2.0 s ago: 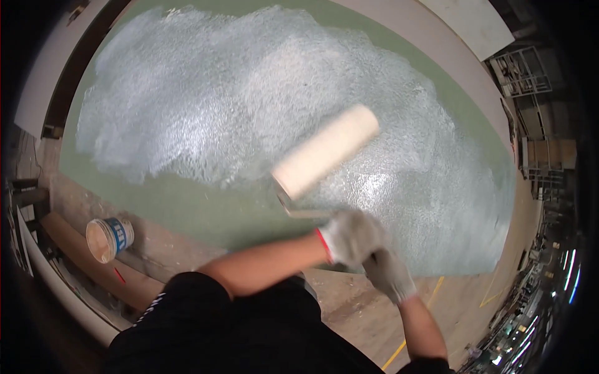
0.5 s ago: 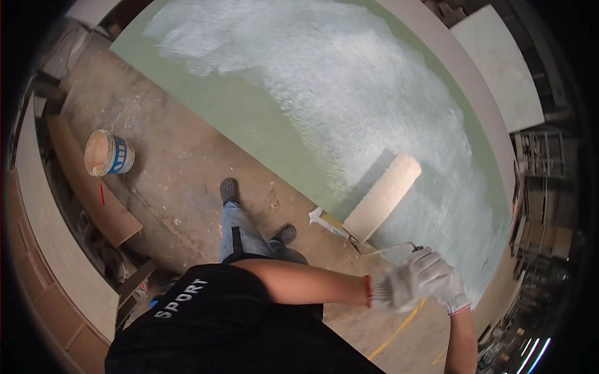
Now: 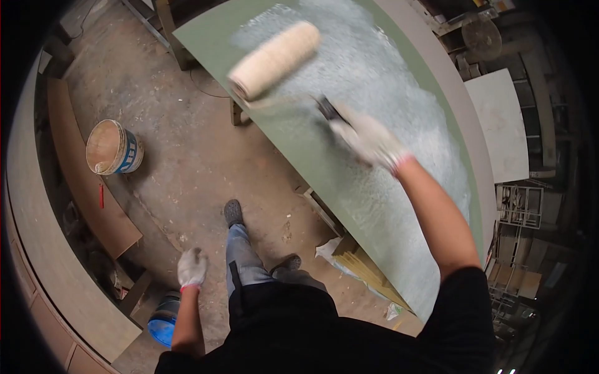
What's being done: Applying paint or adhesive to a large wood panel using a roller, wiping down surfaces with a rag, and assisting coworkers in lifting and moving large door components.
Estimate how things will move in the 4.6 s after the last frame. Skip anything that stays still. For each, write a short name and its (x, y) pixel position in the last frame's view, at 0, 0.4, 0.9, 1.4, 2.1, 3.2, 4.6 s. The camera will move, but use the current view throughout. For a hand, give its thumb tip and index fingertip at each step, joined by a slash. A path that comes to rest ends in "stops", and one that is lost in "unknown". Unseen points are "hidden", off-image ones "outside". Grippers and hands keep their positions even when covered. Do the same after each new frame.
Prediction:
paint roller with black handle: (274, 62) (219, 41) (358, 192) (211, 37) (219, 6) (235, 11) outside
left hand: (201, 259)/(197, 254) (182, 275)/(182, 276) (199, 274)/(200, 277) (126, 194)/(128, 195) (134, 60)/(138, 61) (163, 11)/(168, 14) (205, 10)/(205, 10)
right hand: (328, 123)/(322, 102) (273, 104)/(274, 89) (403, 262)/(405, 237) (242, 114)/(257, 94) (164, 63)/(187, 47) (153, 36)/(178, 36) outside

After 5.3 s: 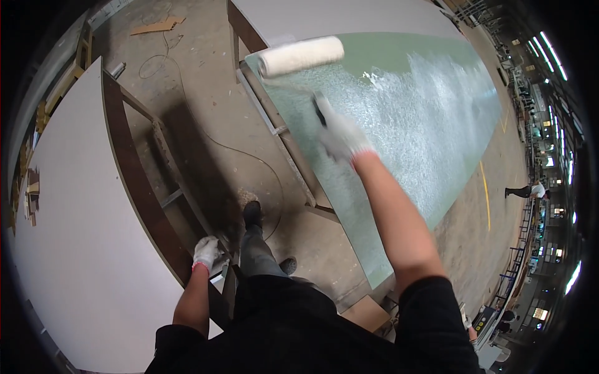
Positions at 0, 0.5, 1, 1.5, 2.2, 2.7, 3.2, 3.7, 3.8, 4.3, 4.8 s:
paint roller with black handle: (300, 58) (317, 93) (358, 178) (315, 101) (329, 125) (367, 188) (394, 243) (409, 225) (410, 236) (406, 231) (401, 222)
left hand: (217, 239)/(216, 237) (224, 248)/(222, 246) (219, 245)/(217, 244) (226, 243)/(225, 241) (220, 243)/(218, 242) (226, 242)/(224, 241) (249, 237)/(248, 235) (243, 183)/(240, 187) (255, 167)/(253, 173) (291, 152)/(288, 155) (300, 166)/(294, 169)
right hand: (329, 134)/(326, 102) (357, 179)/(346, 138) (376, 264)/(377, 230) (357, 190)/(349, 150) (368, 216)/(360, 173) (376, 271)/(381, 241) (372, 314)/(381, 294) (369, 304)/(383, 286) (365, 310)/(379, 294) (359, 293)/(378, 277) (370, 279)/(386, 272)

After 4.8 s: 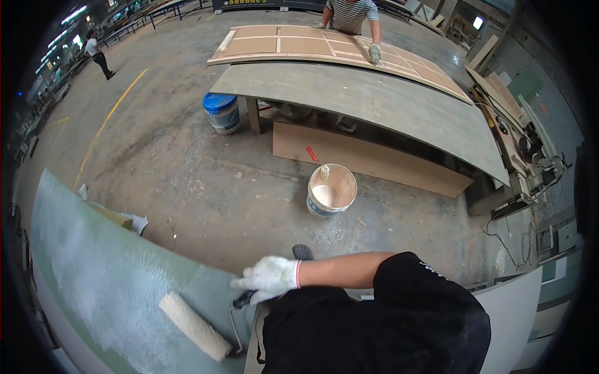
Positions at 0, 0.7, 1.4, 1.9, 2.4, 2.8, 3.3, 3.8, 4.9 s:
left hand: (239, 356)/(244, 357) (240, 288)/(244, 291) (293, 208)/(291, 214) (336, 169)/(331, 172) (428, 198)/(424, 198) (480, 270)/(473, 277) (467, 258)/(454, 259) (365, 234)/(371, 239) (302, 270)/(303, 275)
right hand: (256, 302)/(236, 284) (335, 183)/(333, 178) (419, 201)/(412, 208) (450, 215)/(448, 221) (474, 278)/(471, 278) (490, 273)/(488, 281) (457, 277)/(459, 277) (353, 220)/(354, 232) (402, 232)/(402, 238)

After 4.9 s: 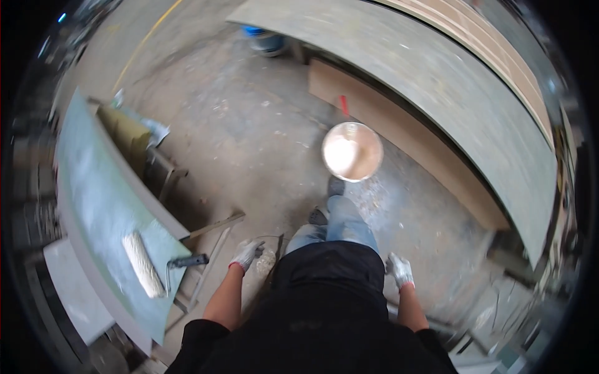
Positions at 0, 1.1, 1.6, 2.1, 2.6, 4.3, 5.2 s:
left hand: (262, 239)/(264, 243) (269, 140)/(268, 141) (257, 159)/(263, 156) (262, 150)/(268, 150) (271, 117)/(271, 124) (504, 247)/(501, 246) (514, 317)/(512, 315)
right hand: (392, 254)/(389, 259) (305, 121)/(305, 125) (248, 152)/(251, 149) (262, 139)/(269, 136) (366, 176)/(365, 185) (480, 327)/(474, 326) (508, 358)/(506, 356)

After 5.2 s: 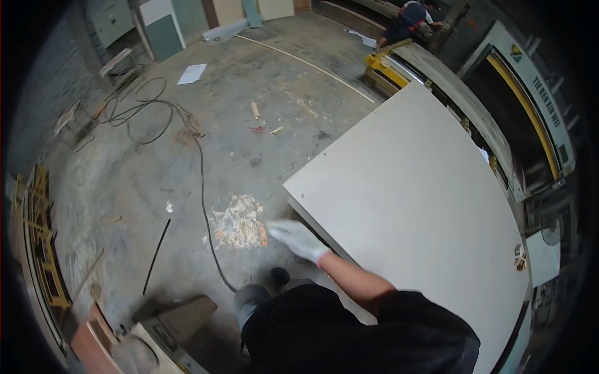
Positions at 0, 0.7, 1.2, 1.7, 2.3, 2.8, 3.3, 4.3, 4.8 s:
left hand: (242, 315)/(246, 317) (149, 179)/(151, 184) (181, 111)/(181, 115) (223, 54)/(222, 57) (256, 37)/(255, 41) (277, 20)/(277, 21) (291, 21)/(290, 25) (282, 8)/(281, 11) (283, 23)/(285, 23)
right hand: (272, 232)/(268, 226) (287, 208)/(289, 211) (271, 75)/(274, 82) (273, 96)/(272, 99) (336, 33)/(335, 36) (327, 49)/(328, 53) (343, 24)/(342, 26) (301, 9)/(302, 11) (242, 21)/(244, 23)

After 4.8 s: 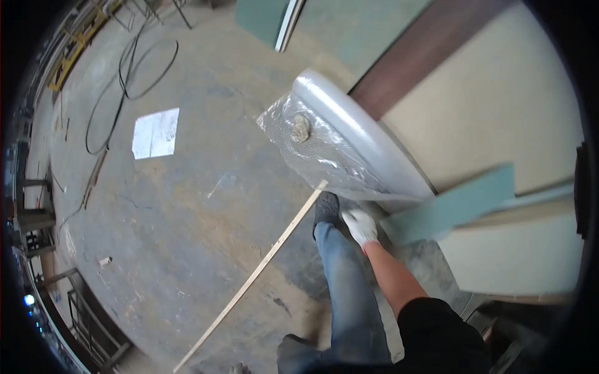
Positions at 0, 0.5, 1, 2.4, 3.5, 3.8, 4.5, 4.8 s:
crumpled off-white rag: (300, 128) (284, 130) (80, 149) hidden hidden hidden hidden hidden
left hand: (235, 363)/(242, 367) (224, 368)/(233, 373) (155, 334)/(165, 333) (23, 247)/(23, 242) (40, 291)/(41, 289) (48, 308)/(50, 308) (42, 308)/(44, 309) (40, 306)/(41, 306)
right hand: (339, 215)/(345, 215) (284, 138)/(286, 142) (89, 143)/(93, 143) unknown

